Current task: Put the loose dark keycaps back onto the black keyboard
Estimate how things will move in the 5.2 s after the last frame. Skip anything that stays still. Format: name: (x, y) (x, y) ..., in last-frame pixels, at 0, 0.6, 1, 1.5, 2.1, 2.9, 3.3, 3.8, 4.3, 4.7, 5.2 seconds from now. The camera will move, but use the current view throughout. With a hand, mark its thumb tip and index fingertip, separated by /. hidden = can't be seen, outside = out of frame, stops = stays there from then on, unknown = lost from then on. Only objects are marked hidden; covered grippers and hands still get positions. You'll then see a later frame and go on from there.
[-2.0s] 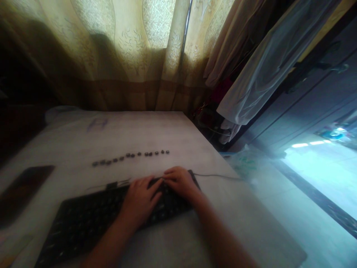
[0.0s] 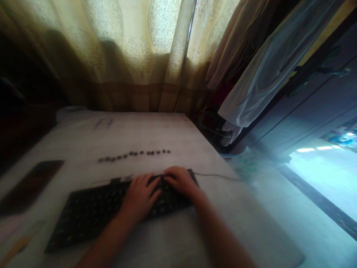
right hand: (166, 178)/(163, 176) (166, 176)/(165, 179) (165, 177)/(164, 180) (167, 175)/(163, 175) (178, 167)/(174, 167) (170, 152)/(168, 148) (171, 154)/(169, 153) (162, 178)/(159, 176) (161, 178)/(158, 176) stops

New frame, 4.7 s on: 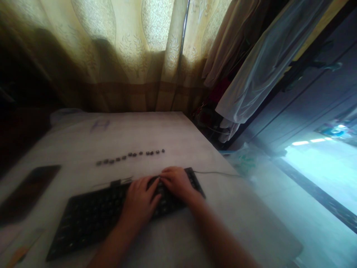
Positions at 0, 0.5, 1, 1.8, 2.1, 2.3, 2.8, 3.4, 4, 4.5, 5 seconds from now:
black keyboard: (127, 208) (127, 208) (127, 208) (127, 208) (127, 208) (127, 208) (127, 208) (127, 208) (127, 208) (130, 208) (135, 209)
left hand: (157, 194)/(158, 179) (157, 194)/(158, 180) (157, 194)/(158, 180) (157, 194)/(158, 180) (158, 194)/(159, 180) (158, 193)/(158, 181) (158, 195)/(158, 180) (125, 209)/(125, 192) (90, 217)/(96, 200) (67, 212)/(72, 199) (73, 213)/(78, 201)
right hand: (161, 178)/(157, 177) (161, 178)/(157, 177) (165, 178)/(158, 174) (166, 181)/(159, 177) (166, 181)/(158, 178) (166, 181)/(158, 179) (166, 179)/(159, 179) (169, 174)/(163, 173) (182, 162)/(178, 161) (177, 162)/(175, 161) (172, 156)/(170, 157)

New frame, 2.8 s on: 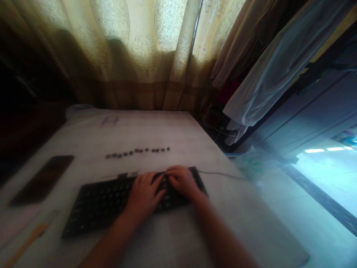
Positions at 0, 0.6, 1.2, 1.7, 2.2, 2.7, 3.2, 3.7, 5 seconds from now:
black keyboard: (136, 198) (136, 198) (136, 198) (134, 200) (137, 202) (140, 202) (149, 198) stops
dark keycap: (168, 149) (168, 149) (168, 149) (168, 149) (168, 149) (168, 149) (168, 151) (171, 171) hidden
left hand: (161, 190)/(162, 177) (130, 201)/(131, 185) (99, 204)/(104, 190) (79, 198)/(83, 187) (84, 200)/(88, 189) (88, 201)/(94, 193) (90, 201)/(95, 191) (137, 199)/(142, 187) (170, 189)/(168, 178)
right hand: (170, 176)/(163, 175) (174, 171)/(168, 170) (187, 160)/(182, 159) (181, 160)/(179, 159) (176, 155)/(175, 156) (169, 151)/(168, 147) (168, 152)/(166, 151) (174, 174)/(170, 170) (172, 175)/(169, 174)

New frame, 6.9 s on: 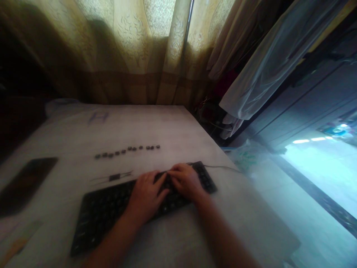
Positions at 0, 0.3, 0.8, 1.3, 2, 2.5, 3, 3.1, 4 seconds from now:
left hand: (165, 189)/(166, 175) (165, 189)/(165, 176) (161, 189)/(162, 177) (128, 211)/(129, 187) (104, 229)/(105, 201) (109, 228)/(110, 200) (114, 219)/(109, 194) (114, 219)/(109, 194) (118, 219)/(114, 191)
right hand: (172, 176)/(166, 173) (172, 177)/(166, 175) (180, 167)/(174, 166) (196, 159)/(195, 157) (195, 160)/(195, 158) stops

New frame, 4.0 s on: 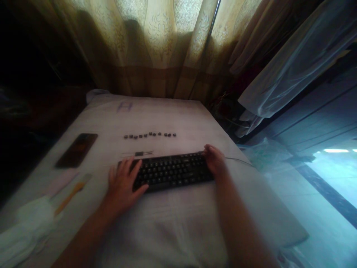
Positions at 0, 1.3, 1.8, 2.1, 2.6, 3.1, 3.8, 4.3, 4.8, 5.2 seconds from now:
dark keycap: (175, 135) (175, 135) (174, 134) (178, 147) hidden hidden hidden hidden hidden hidden
left hand: (143, 182)/(139, 162) (135, 155)/(135, 150) (137, 155)/(139, 151) (155, 163)/(157, 156) (176, 169)/(177, 157) stops
right hand: (208, 148)/(208, 146) (177, 136)/(174, 131) (174, 135)/(172, 133) (179, 149)/(176, 146) (179, 158)/(175, 155) stops

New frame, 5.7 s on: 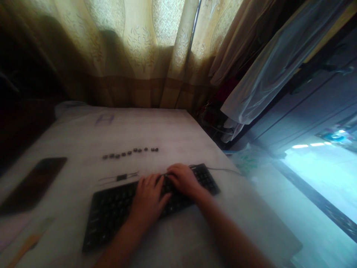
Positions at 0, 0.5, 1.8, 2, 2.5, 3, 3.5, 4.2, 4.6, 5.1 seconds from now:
dark keycap: (157, 150) (157, 150) (157, 150) (157, 150) (157, 150) (157, 150) (157, 151) (162, 172) hidden hidden
left hand: (167, 193)/(165, 178) (167, 193)/(167, 177) (167, 192)/(167, 179) (167, 193)/(166, 179) (165, 193)/(166, 178) (138, 189)/(138, 181) (137, 189)/(138, 181) (140, 189)/(141, 180) (160, 193)/(162, 179) (161, 193)/(162, 179)
right hand: (169, 175)/(165, 174) (169, 175)/(165, 175) (170, 180)/(165, 178) (170, 178)/(165, 176) (172, 174)/(167, 174) (163, 153)/(159, 148) (159, 151)/(157, 150) (165, 174)/(162, 173) (165, 178)/(161, 176) (165, 177)/(161, 175)

